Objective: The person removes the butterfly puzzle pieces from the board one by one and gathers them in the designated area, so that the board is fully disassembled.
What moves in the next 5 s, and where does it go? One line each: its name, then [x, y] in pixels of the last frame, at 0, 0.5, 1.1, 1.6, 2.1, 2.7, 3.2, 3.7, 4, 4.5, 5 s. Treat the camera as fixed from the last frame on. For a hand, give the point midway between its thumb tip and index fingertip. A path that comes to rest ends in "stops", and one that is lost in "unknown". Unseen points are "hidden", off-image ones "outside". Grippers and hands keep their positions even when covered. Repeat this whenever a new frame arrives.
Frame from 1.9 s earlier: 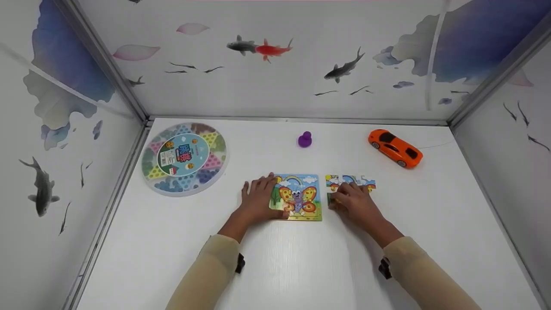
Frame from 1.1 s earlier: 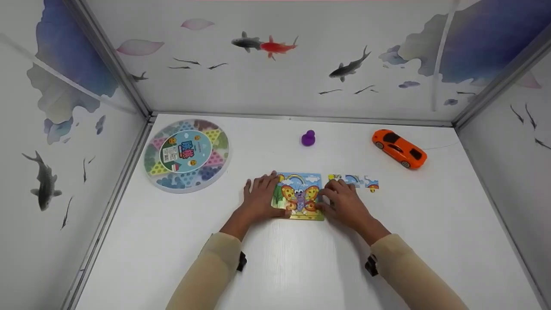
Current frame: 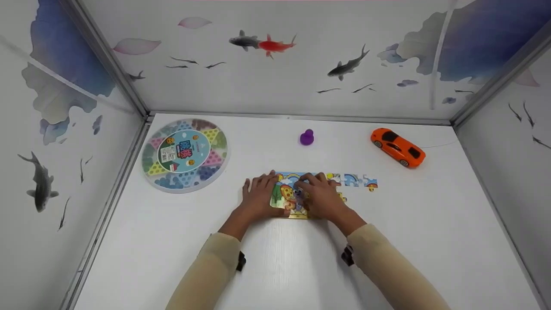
puzzle piece with purple butterfly face: [298, 195] [297, 195] [297, 195] [297, 195] [295, 195] hidden hidden [297, 195] [300, 193] [319, 192] [344, 194]
right hand: [301, 193] [297, 193] [297, 196] [297, 195] [297, 194] [295, 194] [295, 196] [297, 196] [305, 199] [321, 200] [344, 201]

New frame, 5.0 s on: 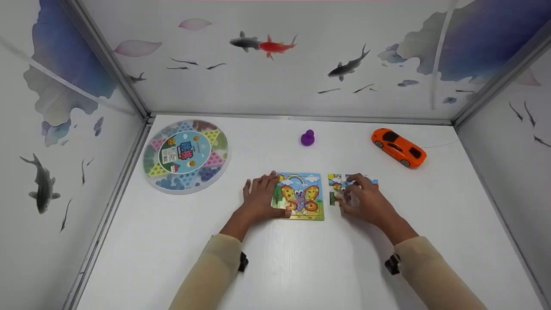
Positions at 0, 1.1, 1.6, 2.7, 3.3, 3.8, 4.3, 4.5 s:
right hand: [345, 201] [355, 207] [354, 207] [325, 203] [314, 195] stops

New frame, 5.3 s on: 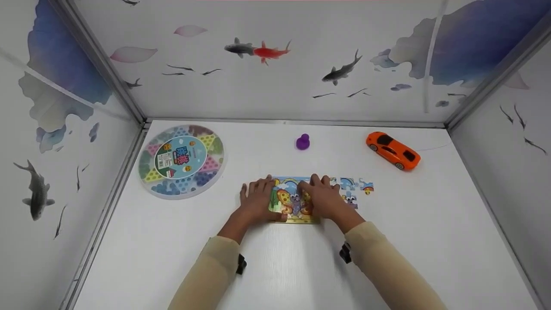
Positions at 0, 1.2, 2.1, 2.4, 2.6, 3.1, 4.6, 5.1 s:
puzzle piece with yellow spotted wing: [307, 198] [306, 197] [317, 197] [329, 196] [340, 196] [364, 201] stops
right hand: [309, 201] [307, 201] [325, 201] [337, 201] [345, 202] [365, 206] [371, 208] [369, 205]

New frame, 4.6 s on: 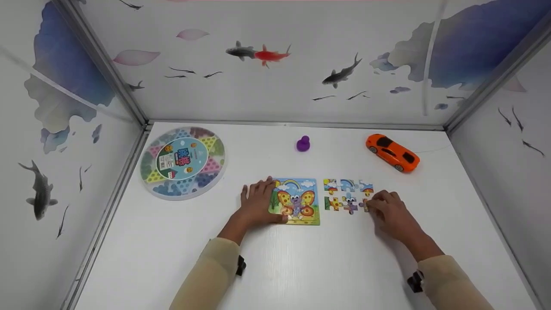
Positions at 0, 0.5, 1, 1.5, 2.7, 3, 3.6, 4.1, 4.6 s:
right hand: [371, 210] [369, 206] [343, 205] [298, 210] [279, 213] stops

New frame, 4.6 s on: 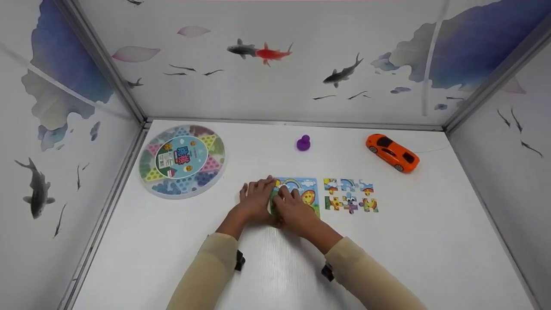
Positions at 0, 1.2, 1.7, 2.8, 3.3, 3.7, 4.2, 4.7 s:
green corner puzzle piece: [275, 212] [287, 213] [311, 213] [332, 222] [332, 222] [332, 222] hidden hidden
right hand: [277, 211] [295, 217] [315, 221] [335, 229] [335, 229] [335, 230] [326, 222] [300, 212]

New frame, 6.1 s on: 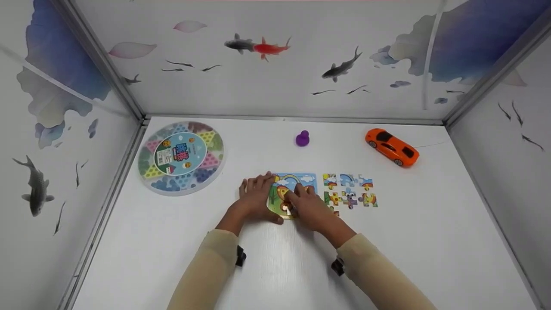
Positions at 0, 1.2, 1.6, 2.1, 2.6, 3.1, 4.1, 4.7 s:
puzzle piece with butterfly tail: [292, 209] [290, 205] [298, 205] [323, 205] [345, 212] [349, 217] [349, 217] hidden
right hand: [292, 205] [295, 208] [307, 210] [332, 213] [351, 220] [353, 223] [348, 221] [319, 210]

